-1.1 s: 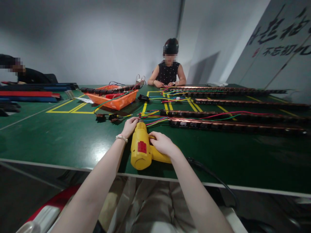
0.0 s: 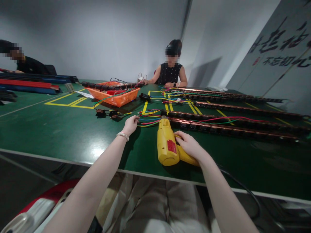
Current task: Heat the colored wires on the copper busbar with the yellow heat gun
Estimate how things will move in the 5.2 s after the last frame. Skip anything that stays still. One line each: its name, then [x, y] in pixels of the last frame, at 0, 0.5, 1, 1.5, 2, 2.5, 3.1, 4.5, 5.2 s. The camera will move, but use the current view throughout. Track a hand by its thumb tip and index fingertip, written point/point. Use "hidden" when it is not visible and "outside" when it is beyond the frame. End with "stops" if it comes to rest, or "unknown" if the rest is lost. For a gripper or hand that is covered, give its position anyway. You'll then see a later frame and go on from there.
yellow heat gun: [172, 146] [173, 146] [147, 146] [141, 146] [153, 145] [170, 144] [163, 145] [154, 145] [164, 149]
left hand: [137, 120]/[140, 119] [138, 118]/[137, 121] [137, 117]/[136, 122] [136, 117]/[135, 121] [138, 117]/[137, 120] [138, 116]/[137, 119] [137, 115]/[137, 120] [136, 113]/[137, 119] [139, 115]/[140, 118]
right hand: [176, 137]/[172, 136] [174, 138]/[177, 144] [151, 137]/[157, 143] [148, 138]/[152, 142] [158, 138]/[162, 143] [174, 138]/[177, 144] [168, 138]/[171, 144] [161, 138]/[165, 142] [171, 141]/[173, 145]

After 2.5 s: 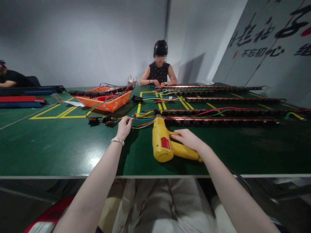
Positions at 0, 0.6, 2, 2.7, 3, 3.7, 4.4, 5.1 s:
yellow heat gun: [167, 142] [161, 144] [152, 146] [162, 148] [156, 158] [153, 170] [155, 167] [155, 167]
copper busbar with colored wires: [218, 122] [218, 122] [218, 122] [218, 122] [218, 122] [213, 118] [209, 117] [203, 108]
left hand: [132, 119]/[132, 122] [131, 118]/[132, 123] [130, 116]/[133, 122] [133, 118]/[135, 120] [145, 116]/[145, 119] [167, 123]/[165, 116] [161, 118]/[157, 118] [160, 112]/[154, 112]
right hand: [170, 136]/[174, 141] [165, 137]/[169, 142] [158, 138]/[162, 141] [168, 140]/[170, 143] [164, 145]/[168, 149] [163, 147]/[168, 149] [195, 115]/[190, 114] [187, 108]/[190, 107]

